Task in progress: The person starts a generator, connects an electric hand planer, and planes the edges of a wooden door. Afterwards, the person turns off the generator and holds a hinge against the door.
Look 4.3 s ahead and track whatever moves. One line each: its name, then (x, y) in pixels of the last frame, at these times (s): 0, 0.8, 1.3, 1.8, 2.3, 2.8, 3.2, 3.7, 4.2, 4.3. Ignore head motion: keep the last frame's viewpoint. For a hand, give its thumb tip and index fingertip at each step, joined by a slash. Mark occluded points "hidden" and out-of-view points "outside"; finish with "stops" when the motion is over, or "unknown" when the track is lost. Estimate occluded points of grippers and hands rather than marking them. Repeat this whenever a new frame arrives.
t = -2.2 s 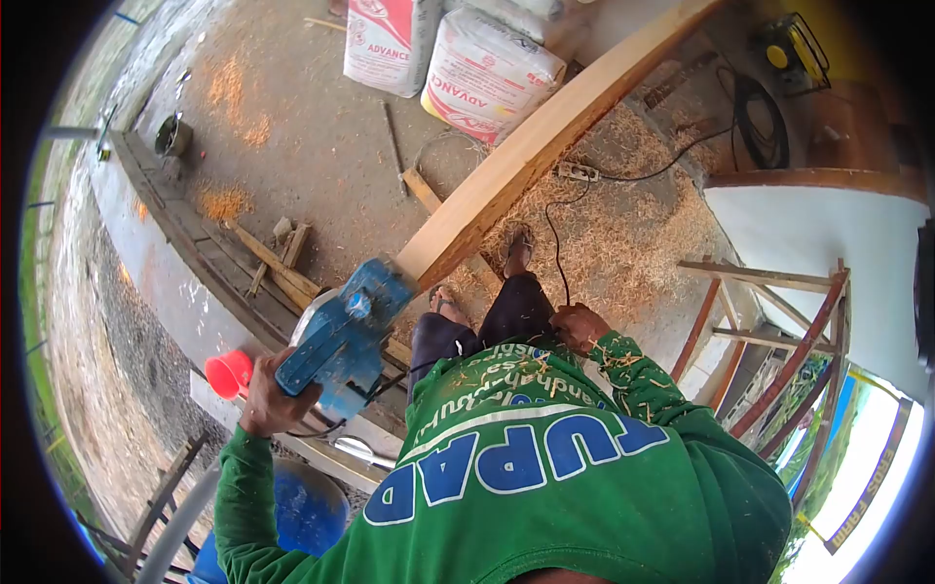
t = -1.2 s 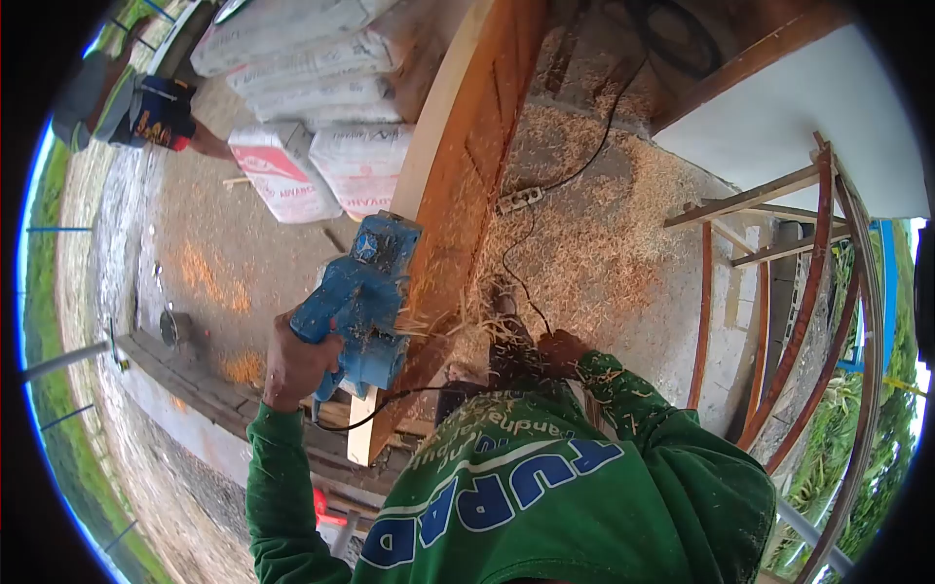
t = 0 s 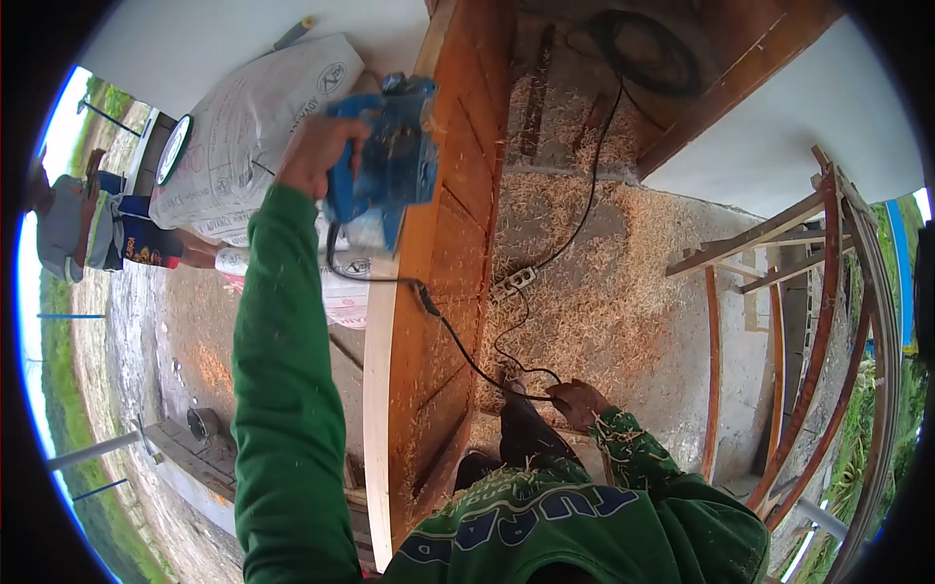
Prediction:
blue electric hand planer: (380, 156) (331, 579) outside (358, 548) (349, 371) (381, 151) (389, 93) (291, 479) outside outside
black planer power cord: (456, 343) outside outside (418, 542) (439, 452) (452, 317) (470, 284) (429, 488) outside outside
left hand: (365, 131)/(363, 138) outside outside (351, 572)/(349, 567) (330, 376)/(330, 376) (361, 125)/(358, 137) (377, 56)/(370, 70) (268, 510)/(267, 496) outside outside
right hand: (555, 406)/(552, 395) (535, 500)/(530, 495) (520, 529)/(512, 521) (533, 484)/(525, 480) (553, 428)/(549, 418) (569, 382)/(566, 374) (584, 374)/(583, 363) (557, 449)/(562, 443) (517, 528)/(509, 520) (515, 531)/(510, 524)

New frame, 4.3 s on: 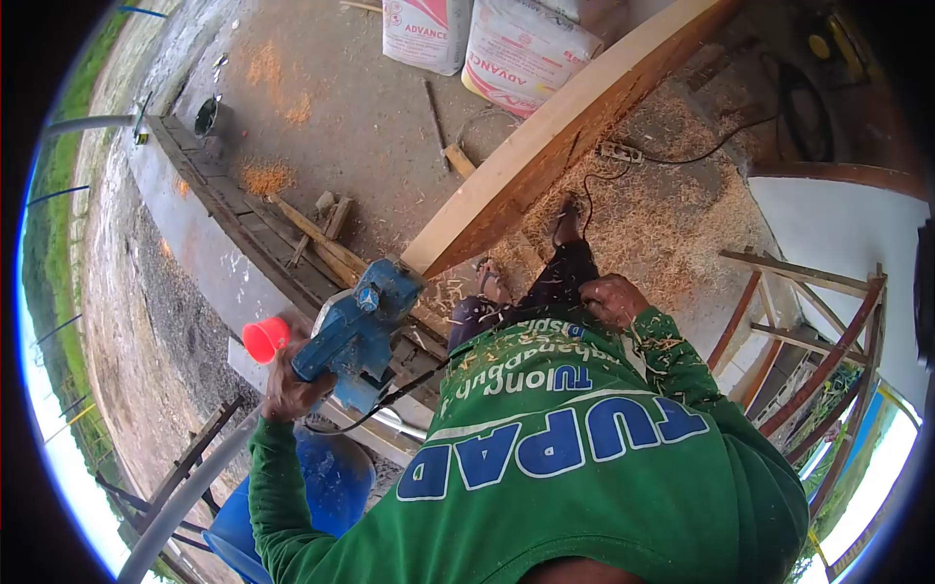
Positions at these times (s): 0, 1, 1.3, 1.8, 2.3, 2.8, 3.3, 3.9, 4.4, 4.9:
blue electric hand planer: (358, 333) (638, 56) (690, 13) outside outside outside (314, 281) (392, 337) (384, 315) (384, 314)
black planer power cord: (409, 387) (528, 200) (588, 146) (642, 103) (689, 77) (638, 114) (444, 318) (439, 330) (436, 337) (443, 342)
left hand: (327, 380)/(325, 366) (617, 47)/(614, 45) (679, 1)/(676, 1) outside outside outside (300, 248)/(310, 261) (395, 294)/(398, 305) (397, 300)/(397, 311) (384, 314)/(379, 328)
right hand: (593, 309)/(588, 300) (653, 266)/(645, 259) (684, 230)/(682, 226) (707, 209)/(703, 202) (728, 197)/(727, 191) (722, 208)/(726, 209) (629, 256)/(622, 247) (588, 288)/(584, 282) (586, 287)/(582, 278) (592, 295)/(588, 286)

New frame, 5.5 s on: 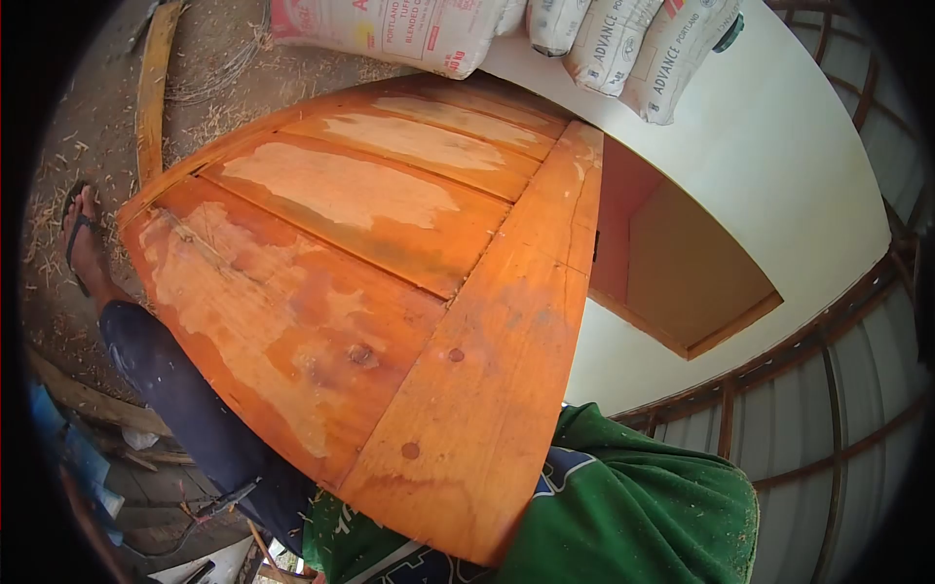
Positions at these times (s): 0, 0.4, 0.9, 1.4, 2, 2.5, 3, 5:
blue electric hand planer: (70, 453) hidden outside outside (615, 473) (635, 311) (627, 243) (577, 261)
black planer power cord: (222, 504) (226, 499) (286, 570) (338, 539) (345, 529) (436, 377) (461, 243) (433, 254)
right hand: (447, 434)/(433, 424) (443, 421)/(428, 411) (399, 371)/(385, 359) (409, 390)/(398, 381) (410, 369)/(397, 361) (416, 354)/(410, 341) (420, 337)/(419, 321) (423, 334)/(422, 337)

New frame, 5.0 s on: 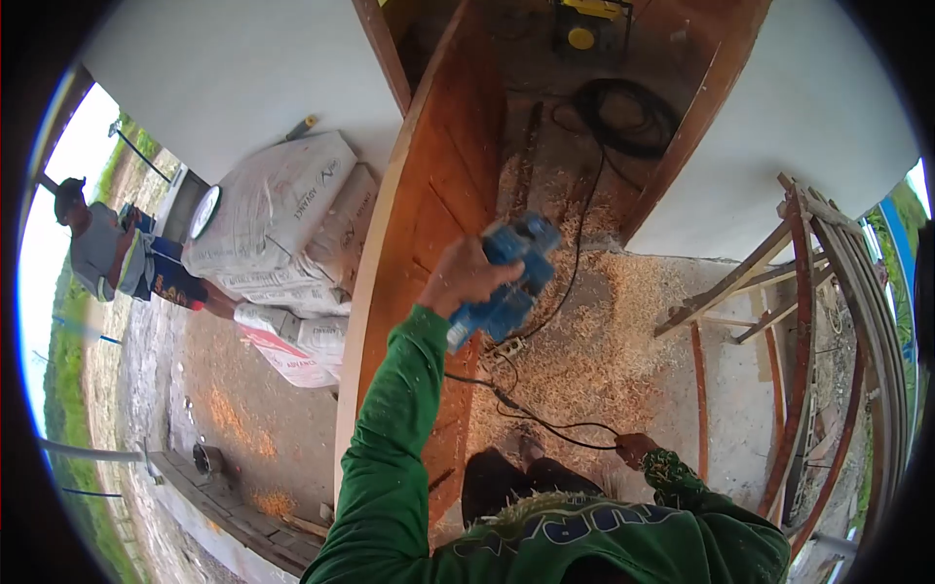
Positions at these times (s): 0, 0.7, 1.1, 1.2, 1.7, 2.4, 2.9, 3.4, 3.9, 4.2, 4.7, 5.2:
blue electric hand planer: (505, 280) (443, 459) (453, 516) (474, 537) (524, 530) (615, 559) (629, 573) outside outside outside outside outside
black planer power cord: (519, 409) (535, 390) (524, 528) (558, 532) (531, 460) (592, 443) (586, 388) (543, 571) outside outside outside outside
left hand: (511, 265)/(492, 273) (449, 458)/(442, 456) (455, 526)/(451, 531) (475, 542)/(471, 548) (547, 536)/(533, 542) (629, 569)/(628, 579) outside outside outside outside outside outside
right hand: (617, 446)/(620, 449) (563, 393)/(555, 387) (535, 418)/(525, 413) (535, 431)/(529, 426) (541, 533)/(539, 525) (480, 379)/(486, 381) (485, 322)/(488, 320) (470, 513)/(469, 509) outside outside outside outside

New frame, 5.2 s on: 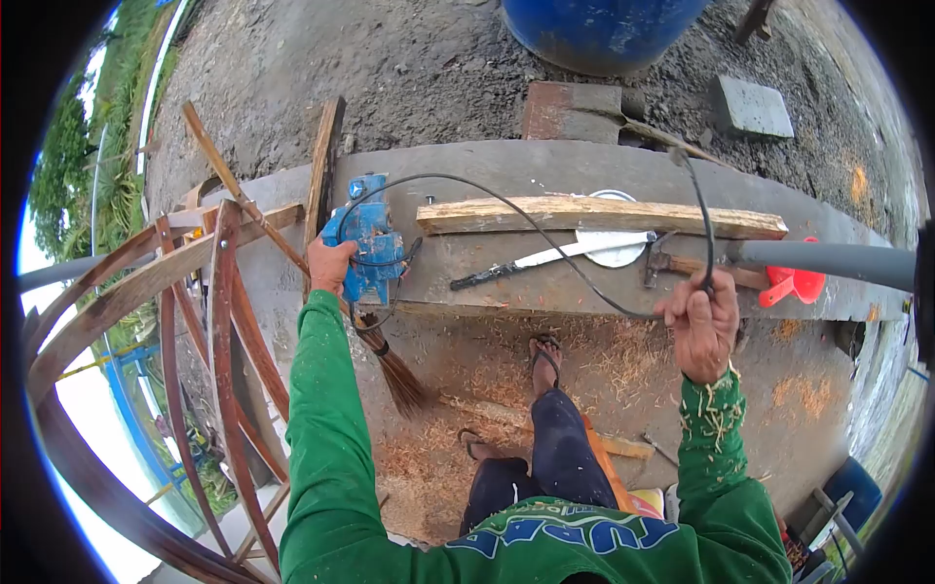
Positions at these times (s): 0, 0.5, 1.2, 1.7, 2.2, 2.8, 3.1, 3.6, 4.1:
black planer power cord: (548, 241) (515, 207) (536, 202) hidden hidden hidden hidden hidden hidden
left hand: (354, 241)/(352, 234) (365, 228)/(363, 222) (441, 513)/(432, 497) outside outside outside outside outside outside
right hand: (700, 291)/(692, 275) (596, 210)/(590, 207) (668, 299)/(674, 280) (370, 473)/(375, 467) (348, 539)/(348, 535) outside outside outside outside

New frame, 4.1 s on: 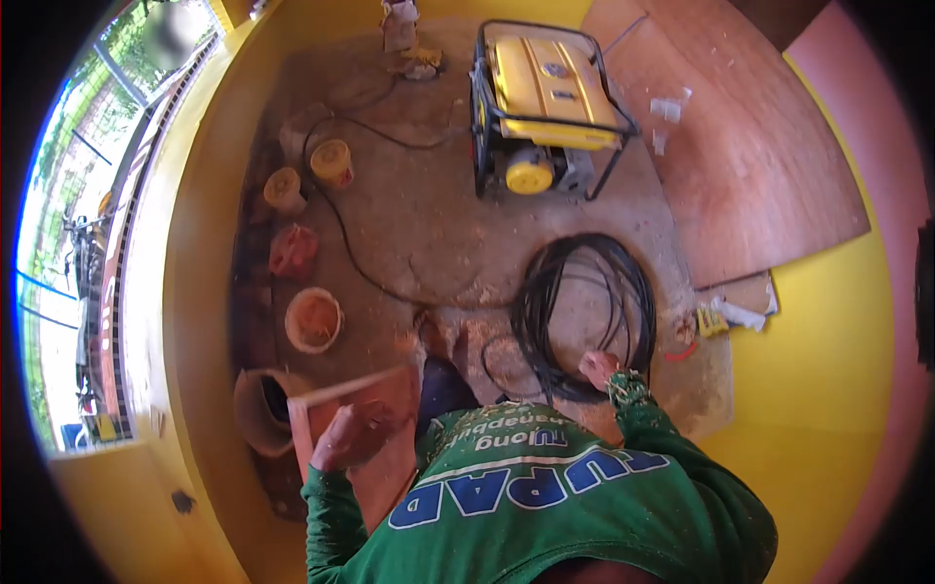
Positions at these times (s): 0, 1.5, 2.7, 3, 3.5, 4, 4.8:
left hand: (390, 423)/(390, 420) (464, 79)/(465, 76) stops
right hand: (581, 363)/(587, 367) (477, 20)/(486, 22) (480, 22)/(483, 20) (481, 20)/(483, 18) (481, 19)/(484, 16) (532, 17)/(541, 10) (548, 30)/(559, 29)

